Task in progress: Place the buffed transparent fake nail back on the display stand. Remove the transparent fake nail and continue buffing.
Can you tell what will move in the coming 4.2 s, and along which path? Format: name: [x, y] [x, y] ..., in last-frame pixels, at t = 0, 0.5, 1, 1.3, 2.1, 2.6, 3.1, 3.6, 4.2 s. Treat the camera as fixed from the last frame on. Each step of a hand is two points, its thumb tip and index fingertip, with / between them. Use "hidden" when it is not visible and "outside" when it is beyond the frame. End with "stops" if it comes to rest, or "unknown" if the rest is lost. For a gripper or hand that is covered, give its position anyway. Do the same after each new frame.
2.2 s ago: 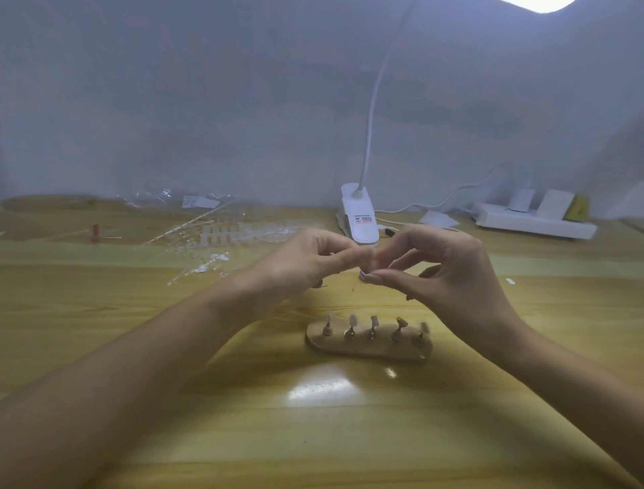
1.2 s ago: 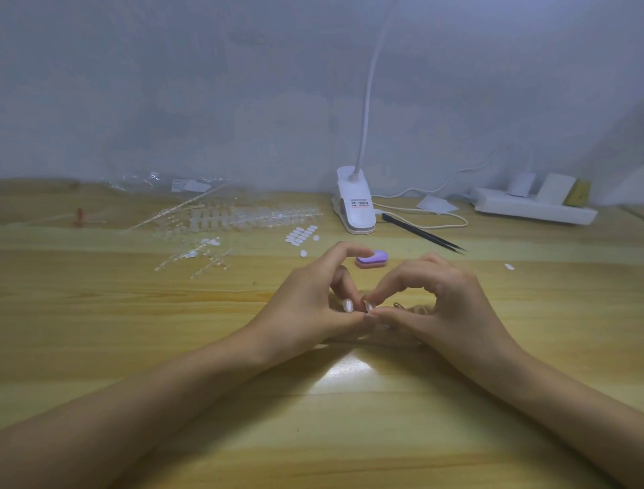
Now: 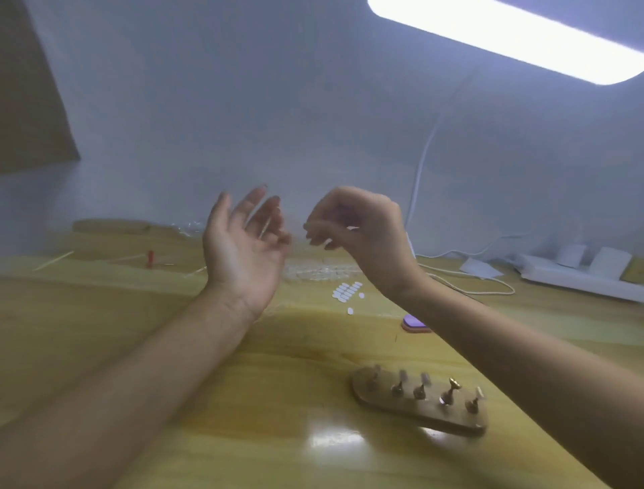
purple oval nail buffer: [416, 323] [416, 323] [416, 323] [416, 323] [416, 323] [416, 323] [416, 323] [416, 323] [427, 309]
transparent fake nail: hidden hidden hidden hidden [398, 307] [401, 296] [398, 293] [400, 292] [406, 297]
left hand: [233, 189]/[271, 189] [233, 187]/[247, 177] [391, 320]/[393, 298] [398, 317]/[388, 303] [397, 311]/[396, 304] [401, 292]/[391, 292] [399, 292]/[391, 299] [401, 292]/[394, 296] [409, 299]/[402, 300]
right hand: [312, 224]/[317, 227] [306, 277]/[292, 267] [418, 333]/[415, 320] [419, 319]/[431, 319] [411, 313]/[411, 313] [417, 303]/[409, 329] [420, 318]/[409, 312] [407, 310]/[418, 303] [422, 314]/[425, 310]

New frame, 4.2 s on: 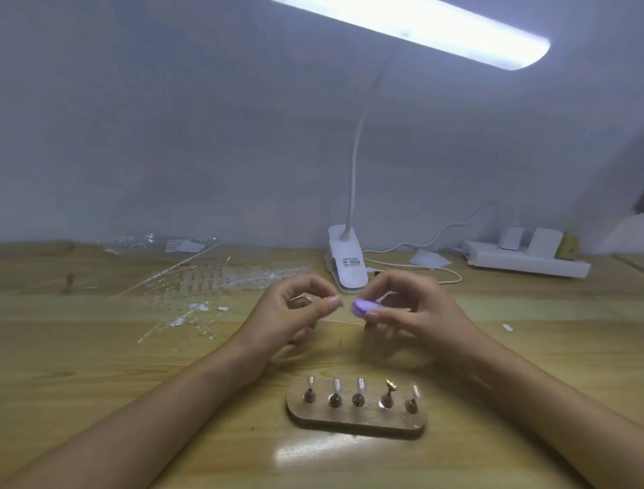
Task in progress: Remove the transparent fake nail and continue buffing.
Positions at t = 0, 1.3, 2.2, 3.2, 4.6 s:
purple oval nail buffer: [366, 308] [351, 329] [361, 314] [361, 308] [350, 329]
transparent fake nail: [341, 298] [345, 311] [352, 315] [348, 311] [346, 317]
left hand: [343, 300]/[338, 302] [347, 314]/[342, 315] [350, 318]/[346, 317] [349, 311]/[345, 312] [350, 317]/[341, 319]
right hand: [359, 315]/[364, 309] [355, 308]/[359, 310] [364, 303]/[366, 303] [358, 314]/[363, 292] [347, 327]/[354, 316]

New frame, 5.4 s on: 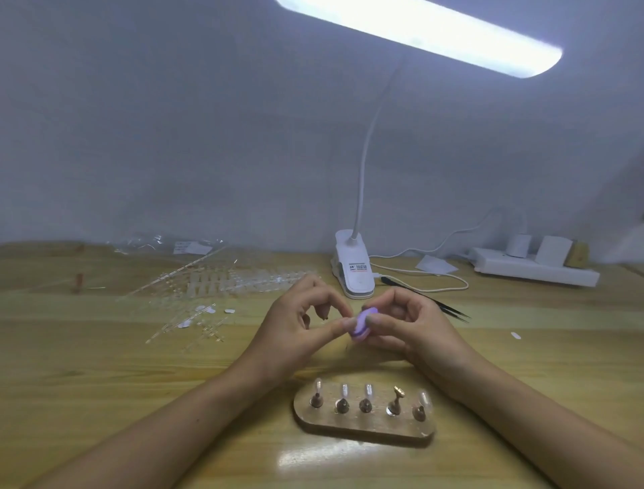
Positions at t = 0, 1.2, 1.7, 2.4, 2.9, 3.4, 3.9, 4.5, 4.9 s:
purple oval nail buffer: [363, 324] [357, 332] [368, 316] [364, 318] [360, 325] [360, 328] [361, 343] [370, 321] [363, 343]
transparent fake nail: [356, 320] [353, 320] [354, 318] [353, 318] [353, 317] [357, 323] [356, 321] [363, 333] [359, 331]
right hand: [364, 322]/[365, 315] [359, 329]/[362, 321] [368, 317]/[369, 311] [366, 314]/[366, 313] [365, 318]/[364, 315] [366, 315]/[364, 314] [358, 323]/[354, 324] [368, 312]/[362, 315] [361, 325]/[358, 325]

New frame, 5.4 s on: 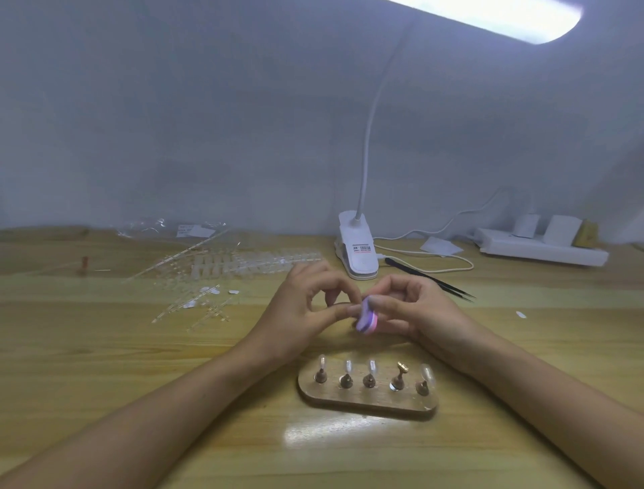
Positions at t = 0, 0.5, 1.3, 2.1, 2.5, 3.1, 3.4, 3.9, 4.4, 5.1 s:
purple oval nail buffer: [366, 316] [370, 299] [361, 314] [365, 303] [360, 315] [357, 325] [367, 303] [368, 298] [364, 308] [358, 320]
right hand: [366, 301]/[365, 300] [375, 290]/[372, 290] [366, 300]/[367, 298] [370, 297]/[372, 292] [363, 303]/[366, 298] [364, 308]/[365, 300] [372, 296]/[373, 290] [370, 297]/[371, 292] [369, 298]/[369, 292] [363, 306]/[365, 301]

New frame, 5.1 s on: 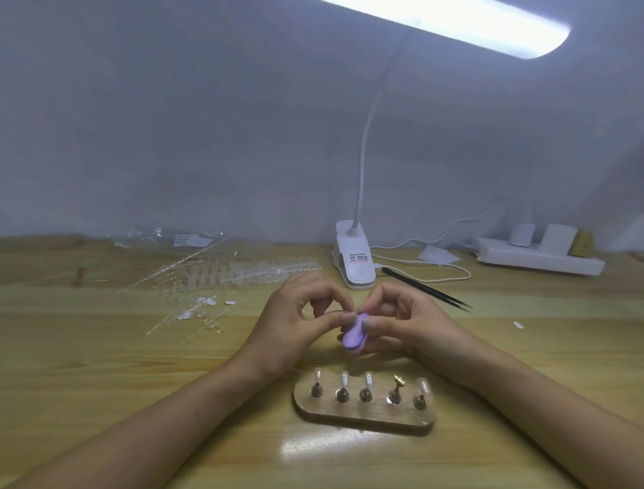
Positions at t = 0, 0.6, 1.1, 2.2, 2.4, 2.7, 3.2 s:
purple oval nail buffer: [355, 332] [362, 312] [358, 324] [364, 319] [366, 314] [370, 339] [370, 339]
transparent fake nail: [356, 316] [354, 311] [352, 305] [353, 309] [357, 315] [362, 313] [374, 333]
left hand: [359, 314]/[352, 313] [358, 310]/[349, 311] [354, 305]/[345, 307] [358, 309]/[349, 310] [360, 314]/[354, 315] [364, 313]/[358, 316] [376, 324]/[374, 334]
right hand: [360, 318]/[362, 312] [368, 309]/[368, 304] [363, 315]/[366, 309] [367, 305]/[368, 307] [372, 301]/[372, 302] [376, 320]/[369, 293] [381, 359]/[384, 346]

